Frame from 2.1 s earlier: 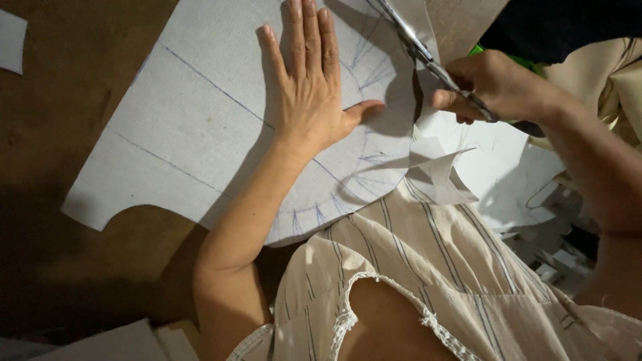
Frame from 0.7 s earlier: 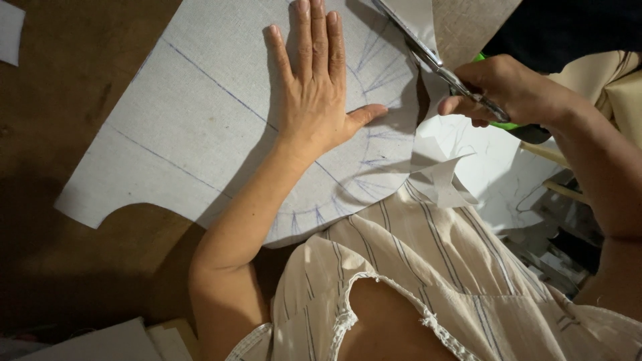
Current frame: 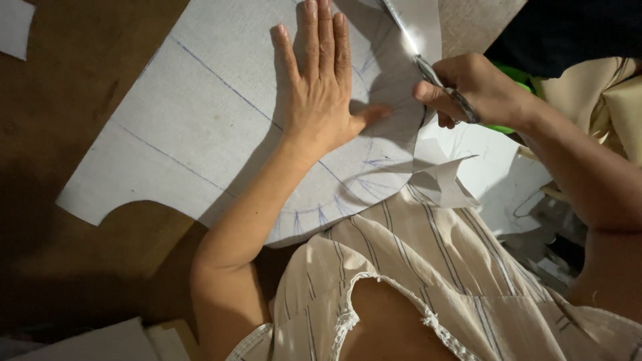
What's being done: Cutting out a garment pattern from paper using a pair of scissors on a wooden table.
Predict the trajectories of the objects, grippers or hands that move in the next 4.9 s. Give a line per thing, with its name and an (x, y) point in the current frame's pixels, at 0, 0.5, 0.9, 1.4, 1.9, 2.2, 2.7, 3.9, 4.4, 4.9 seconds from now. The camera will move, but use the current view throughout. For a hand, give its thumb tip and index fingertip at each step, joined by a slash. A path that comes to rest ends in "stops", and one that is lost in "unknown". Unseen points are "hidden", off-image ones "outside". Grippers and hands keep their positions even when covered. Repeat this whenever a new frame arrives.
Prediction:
metal scissors: (419, 59) (420, 59) (414, 48) (413, 52) (412, 47) (412, 49) (443, 67) (472, 133) (399, 89) (425, 85)
white paper pattern with blue lines: (253, 108) (253, 108) (253, 108) (253, 108) (253, 108) (253, 108) (244, 85) (339, 33) (329, 24) (329, 24)
long white paper offcut strip: hidden hidden hidden hidden hidden hidden hidden (367, 110) (329, 124) (299, 145)
left hand: (398, 110)/(342, 15) (394, 111)/(343, 15) (398, 111)/(343, 14) (398, 109)/(343, 13) (396, 112)/(346, 13) (393, 114)/(347, 14) (405, 96)/(364, 5) (278, 39)/(317, 21) (234, 57)/(219, 12) (307, 115)/(312, 103)
right hand: (414, 95)/(438, 113) (412, 102)/(442, 112) (403, 85)/(428, 103) (399, 93)/(428, 103) (392, 72)/(420, 95) (388, 79)/(418, 97) (416, 80)/(458, 99) (483, 184)/(486, 190) (427, 105)/(432, 143) (465, 87)/(461, 137)

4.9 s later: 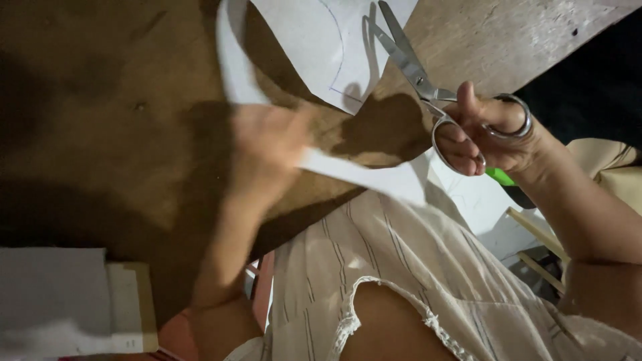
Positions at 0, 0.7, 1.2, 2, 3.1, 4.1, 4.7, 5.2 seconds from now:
metal scissors: (425, 88) (412, 125) (434, 153) (406, 146) (404, 144) (403, 140) (401, 141) (427, 153)
white paper pattern with blue lines: (336, 35) (323, 73) (325, 78) (309, 71) (309, 71) (309, 71) (309, 71) (327, 62)
long white paper offcut strip: (301, 152) (282, 177) (282, 177) (282, 177) (282, 177) (282, 177) (282, 177) (145, 111)
left hand: (308, 122)/(312, 110) (322, 97)/(304, 60) (307, 87)/(303, 49) (308, 88)/(304, 53) (308, 86)/(311, 56) (312, 84)/(306, 54) (307, 86)/(311, 54) (360, 116)/(332, 86)
right hand: (466, 89)/(464, 140) (432, 153)/(438, 175) (452, 184)/(464, 196) (420, 188)/(430, 184) (418, 192)/(446, 181) (416, 185)/(442, 177) (414, 191)/(442, 176) (454, 202)/(473, 198)

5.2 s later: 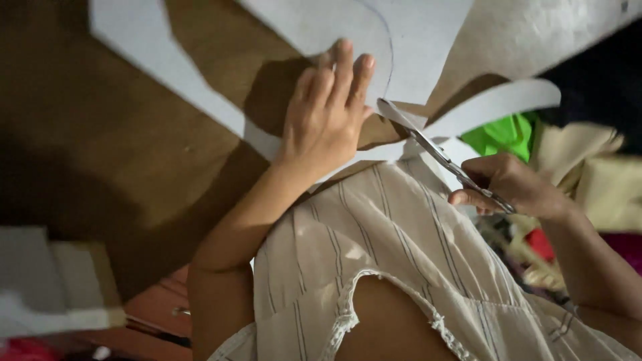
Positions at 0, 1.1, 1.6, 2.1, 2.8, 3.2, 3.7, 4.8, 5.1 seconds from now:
metal scissors: (437, 152) (422, 147) (421, 145) (418, 143) (421, 139) (422, 137) (426, 136) (427, 114) (428, 109)
white paper pattern with blue lines: (381, 30) (303, 17) stops
long white paper offcut strip: (135, 40) (170, 77) (172, 80) (170, 85) (170, 88) (166, 89) (159, 93) (150, 107) (147, 107)
left hand: (378, 102)/(366, 61) (418, 123)/(395, 97) (423, 122)/(395, 100) (413, 115)/(395, 102) (400, 116)/(390, 112) (397, 113)/(389, 114) (395, 116)/(385, 119) (392, 121)/(381, 117) (391, 123)/(380, 116)
right hand: (457, 205)/(473, 203) (414, 186)/(421, 195) (412, 182)/(425, 194) (407, 187)/(420, 198) (416, 181)/(421, 191) (414, 177)/(427, 189) (419, 179)/(434, 191) (425, 158)/(437, 160) (427, 161)/(446, 159)

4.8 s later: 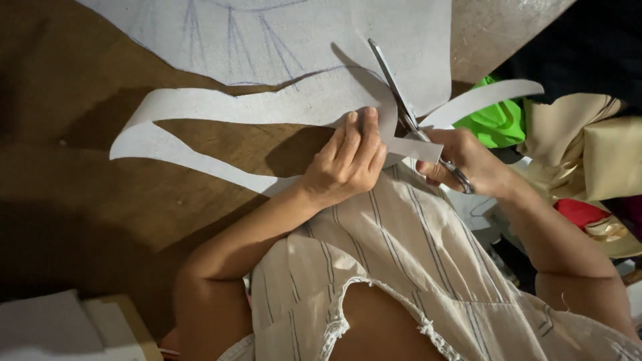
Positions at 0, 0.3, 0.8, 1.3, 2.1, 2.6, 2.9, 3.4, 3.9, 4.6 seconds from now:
metal scissors: (413, 126) (414, 122) (415, 125) (410, 112) (408, 99) (412, 94) (406, 86) (407, 83) (403, 86) (400, 85)
long white paper offcut strip: (138, 125) (136, 126) (129, 122) (127, 124) (123, 126) (124, 128) (126, 130) (126, 132) (129, 135) (132, 140)
left hand: (379, 136)/(369, 130) (378, 137)/(368, 130) (349, 112)/(355, 110) (347, 113)/(357, 110) (356, 113)/(354, 110) (356, 116)/(353, 113) (350, 115)/(352, 120) (355, 116)/(352, 119) (359, 118)/(355, 116) (353, 119)/(354, 124)
right hand: (411, 169)/(423, 171) (413, 172)/(431, 170) (421, 168)/(429, 172) (422, 154)/(417, 146) (430, 147)/(431, 138) (444, 145)/(460, 136) (442, 133)/(457, 125) (443, 128)/(463, 124) (434, 120)/(459, 120) (431, 118)/(472, 111)

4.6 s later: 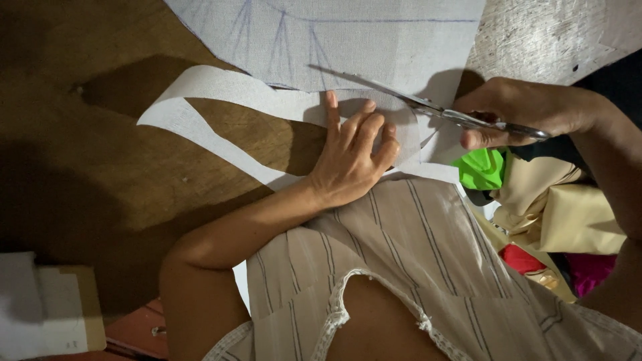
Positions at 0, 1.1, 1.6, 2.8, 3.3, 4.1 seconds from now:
metal scissors: (435, 110) (439, 98) (462, 132) (446, 122) (439, 114) (468, 134)
long white paper offcut strip: (171, 102) (172, 107) (167, 95) (176, 93) (173, 95) (172, 82)
left hand: (385, 131)/(387, 135) (388, 131)/(388, 132) (383, 136)/(388, 131) (387, 148)/(394, 152) (393, 143)/(395, 151) (379, 170)/(369, 165)
right hand: (459, 144)/(491, 146) (468, 136)/(489, 132) (501, 146)/(514, 179) (467, 160)/(481, 165) (466, 155)/(492, 150) (492, 172)/(518, 163)

